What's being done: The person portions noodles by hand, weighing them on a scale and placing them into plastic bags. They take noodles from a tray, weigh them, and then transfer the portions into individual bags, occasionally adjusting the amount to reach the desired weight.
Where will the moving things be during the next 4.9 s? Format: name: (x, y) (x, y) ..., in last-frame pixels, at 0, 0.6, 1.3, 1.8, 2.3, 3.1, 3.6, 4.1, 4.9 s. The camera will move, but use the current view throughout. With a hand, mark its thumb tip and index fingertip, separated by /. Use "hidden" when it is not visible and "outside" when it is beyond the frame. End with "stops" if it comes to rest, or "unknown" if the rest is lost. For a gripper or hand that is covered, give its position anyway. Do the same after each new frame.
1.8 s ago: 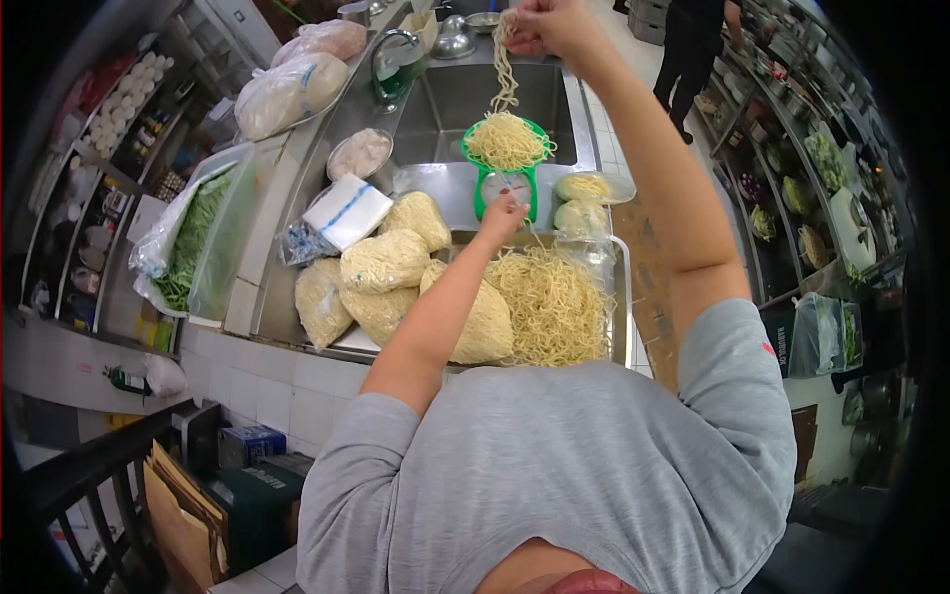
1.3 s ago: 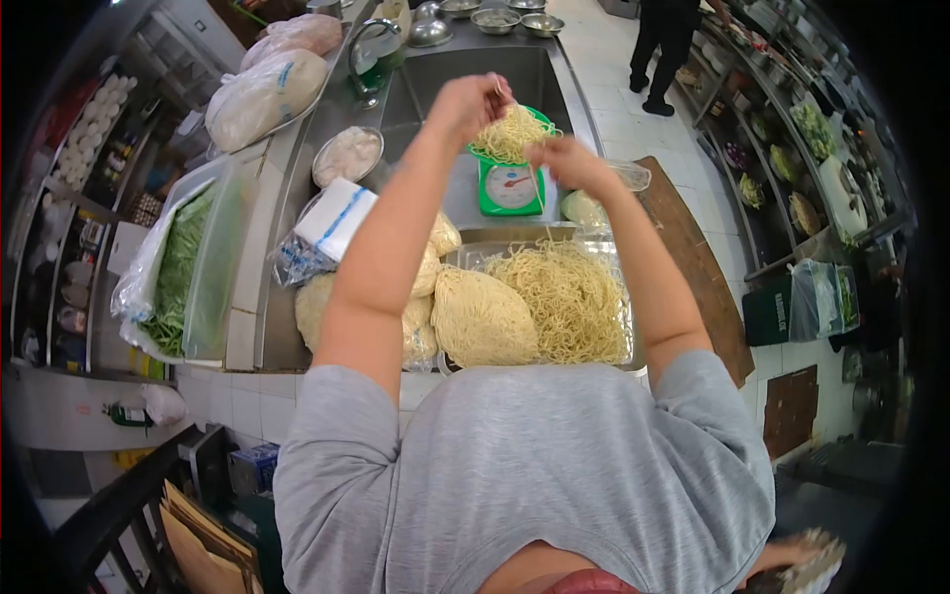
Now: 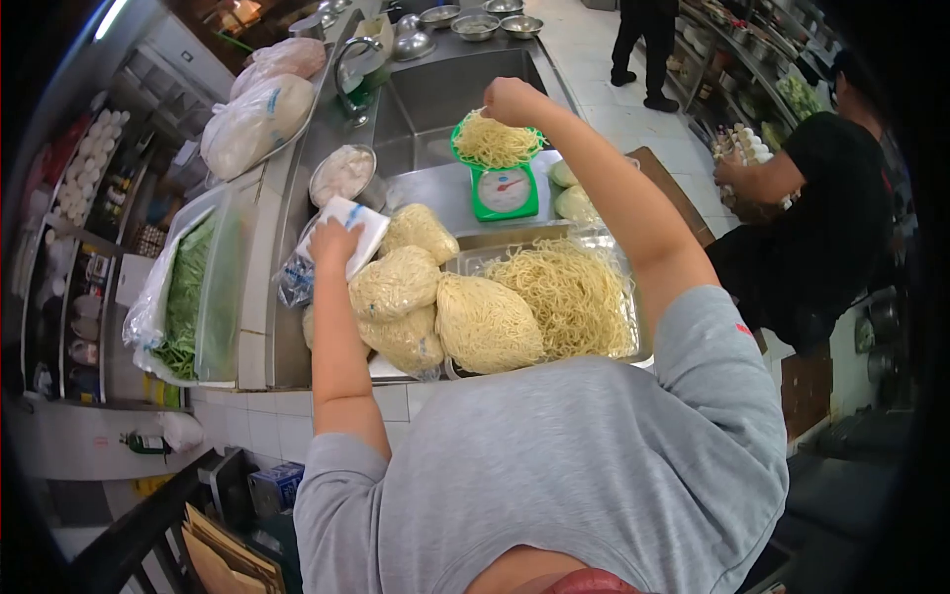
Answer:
clear plastic bag: hidden (289, 244) (500, 235) (540, 238) (546, 233) (523, 243) (470, 250) (462, 137) (341, 59)
left hand: (362, 221)/(340, 222) (261, 246)/(263, 246) (519, 258)/(513, 230) (322, 234)/(271, 226) (499, 235)/(519, 234) (468, 266)/(491, 225) (448, 261)/(435, 231) (425, 146)/(448, 127) (340, 76)/(325, 61)
right hand: (480, 113)/(490, 106) (568, 202)/(568, 201) (509, 179)/(499, 165) (608, 145)/(553, 141) (637, 146)/(571, 136) (467, 274)/(471, 202) (489, 248)/(463, 195) (473, 101)/(433, 82) (473, 134)/(468, 88)

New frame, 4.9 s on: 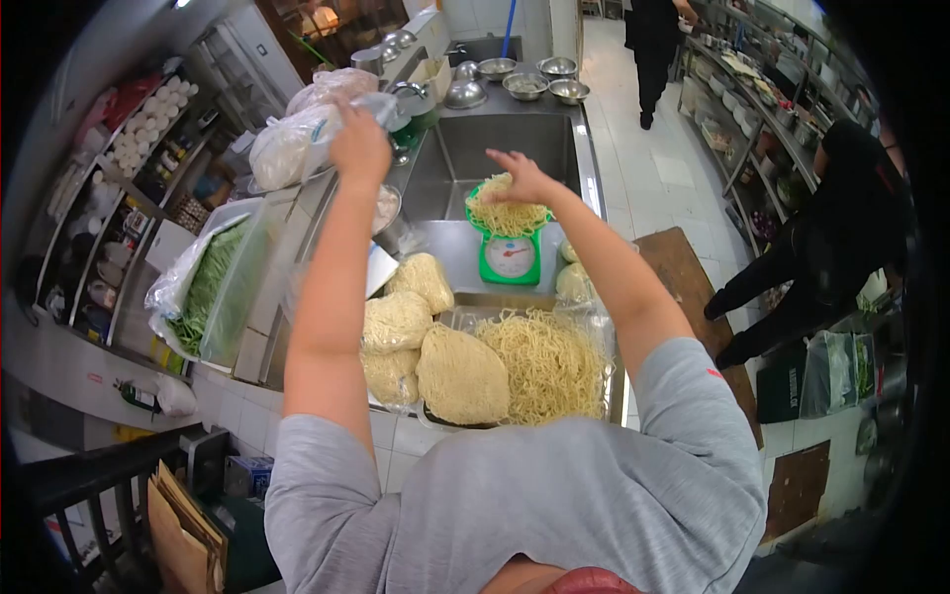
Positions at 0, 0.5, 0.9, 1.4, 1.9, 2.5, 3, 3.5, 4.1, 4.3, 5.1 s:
portion of yellow noodles: (508, 209) (497, 206) (511, 203) (502, 176) (471, 172) (438, 218) (490, 293) (521, 289) (537, 297) (526, 297) (514, 290)
clear plastic bag: (371, 113) (440, 145) (460, 148) (494, 163) (470, 167) (445, 201) (502, 259) (524, 266) (538, 277) (529, 276) (515, 268)
left hand: (368, 129)/(358, 113) (447, 169)/(447, 141) (493, 193)/(504, 159) (509, 184)/(488, 149) (456, 146)/(448, 113) (422, 182)/(420, 153) (502, 216)/(518, 193) (526, 223)/(541, 202) (532, 230)/(547, 209) (521, 225)/(541, 203) (502, 204)/(523, 189)
right hand: (482, 200)/(489, 154) (499, 214)/(492, 189) (497, 187)/(496, 178) (496, 157)/(488, 159) (472, 157)/(463, 142) (461, 219)/(468, 209) (493, 154)/(490, 148) (556, 231)/(550, 175) (566, 232)/(558, 206) (556, 245)/(542, 219) (506, 248)/(521, 203)

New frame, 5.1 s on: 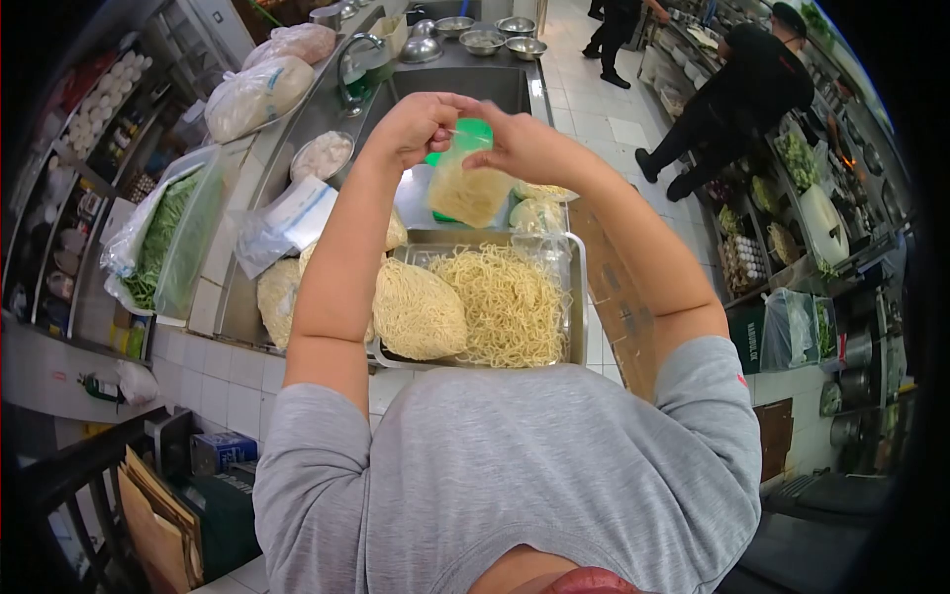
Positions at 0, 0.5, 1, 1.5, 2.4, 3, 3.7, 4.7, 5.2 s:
portion of yellow noodles: (469, 190) (556, 150) (550, 137) (533, 165) (533, 159) (541, 157) stops
clear plastic bag: (469, 178) (555, 138) (545, 129) (534, 162) (532, 155) (543, 150) stops
stack of blue-striped plastic bags: (304, 212) (304, 212) (304, 212) (304, 212) (298, 209) (288, 202) (289, 224) (296, 219) (289, 226)
left hand: (456, 121)/(477, 110) (483, 119)/(486, 117) (514, 200)/(513, 200) (512, 207)/(510, 208) (324, 215)/(318, 214) (268, 191)/(265, 190) (266, 244)/(268, 240) (278, 229)/(269, 230) (289, 225)/(283, 227)
right hand: (460, 158)/(475, 122) (555, 71)/(555, 71) (551, 118)/(549, 116) (549, 167)/(557, 166) (531, 153)/(540, 140) (305, 202)/(326, 205) (303, 199)/(315, 207) (362, 235)/(368, 234) (325, 244)/(333, 229)

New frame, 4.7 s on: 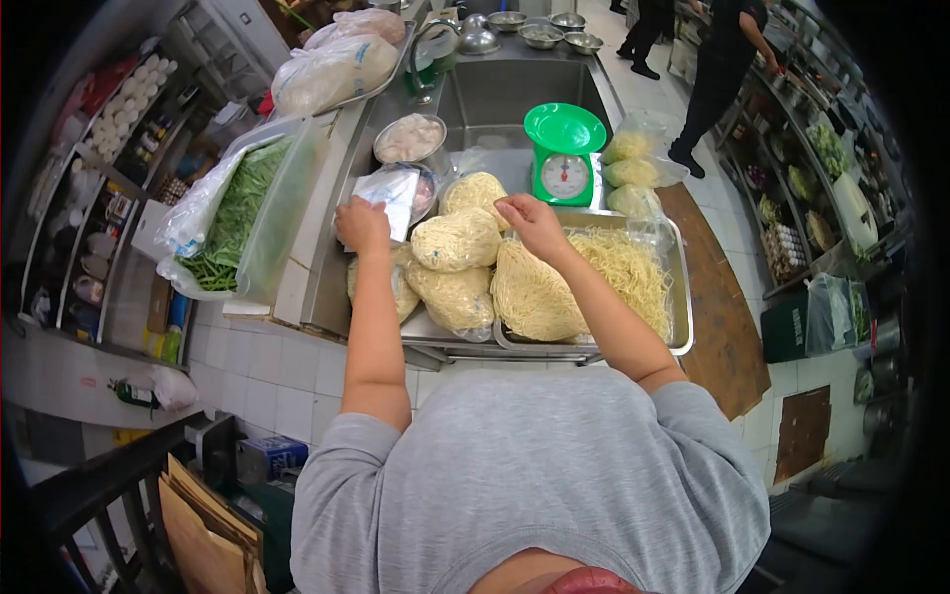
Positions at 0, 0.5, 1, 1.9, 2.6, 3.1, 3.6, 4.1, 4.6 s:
clear plastic bag: hidden (394, 187) (432, 190) (563, 186) (626, 227) (585, 239) (498, 196) (479, 192) (466, 193)
portion of yellow noodles: hidden hidden hidden hidden hidden hidden hidden (648, 204) (612, 279)
left hand: (380, 206)/(368, 207) (399, 200)/(391, 202) (411, 210)/(399, 191) (476, 179)/(473, 176) (589, 232)/(578, 225) (542, 251)/(543, 245) (463, 228)/(471, 207) (449, 216)/(456, 193) (436, 219)/(442, 195)
right hand: (500, 208)/(499, 209) (455, 217)/(458, 203) (428, 189)/(429, 195) (637, 175)/(626, 172) (586, 240)/(585, 206) (609, 234)/(605, 211) (640, 274)/(633, 250) (667, 201)/(659, 164) (608, 281)/(600, 247)

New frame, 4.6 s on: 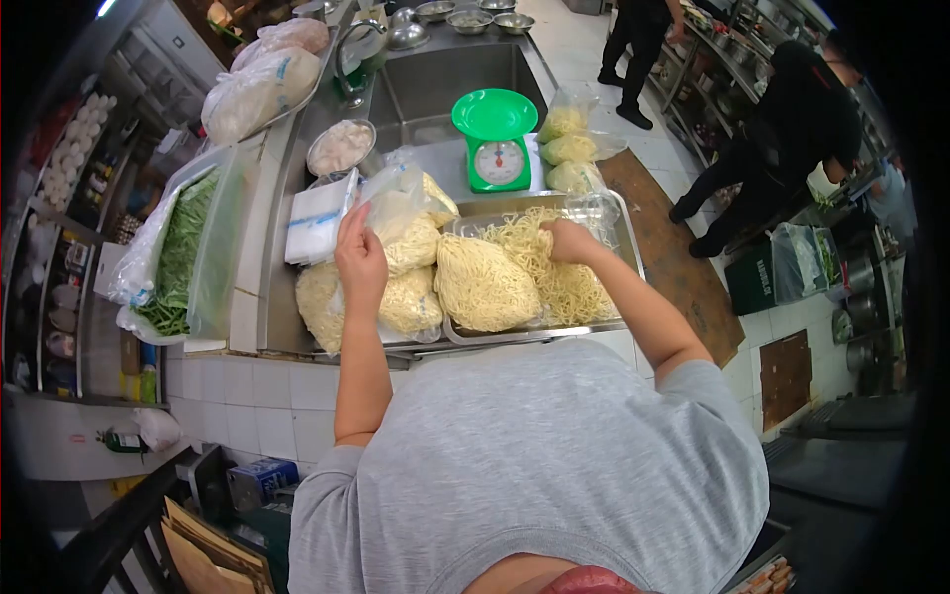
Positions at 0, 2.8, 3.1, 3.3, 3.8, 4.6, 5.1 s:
clear plastic bag: (392, 199) hidden (443, 227) (425, 233) (396, 231) (388, 235) (339, 175)
portion of yellow noodles: (558, 260) hidden (499, 29) (499, 53) (488, 116) (498, 114) (498, 114)

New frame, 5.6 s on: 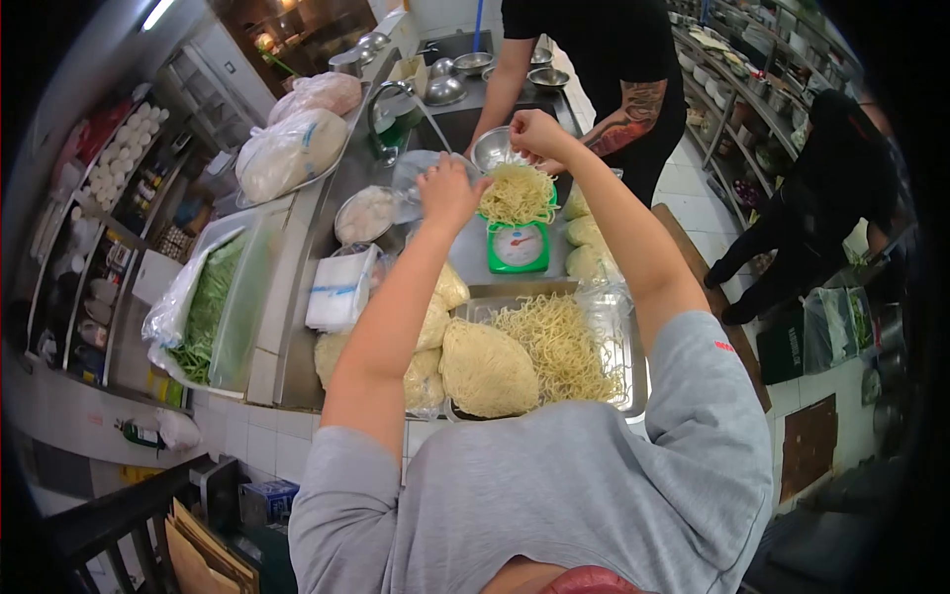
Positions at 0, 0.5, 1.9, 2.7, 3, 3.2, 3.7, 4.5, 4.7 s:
clear plastic bag: (423, 178) (469, 166) hidden (452, 250) (482, 298) (467, 290) (386, 191) (408, 177) (401, 182)
left hand: (488, 183)/(455, 162) (514, 197)/(483, 167) unknown
right hand: (510, 139)/(513, 139) (511, 174)/(509, 167) unknown

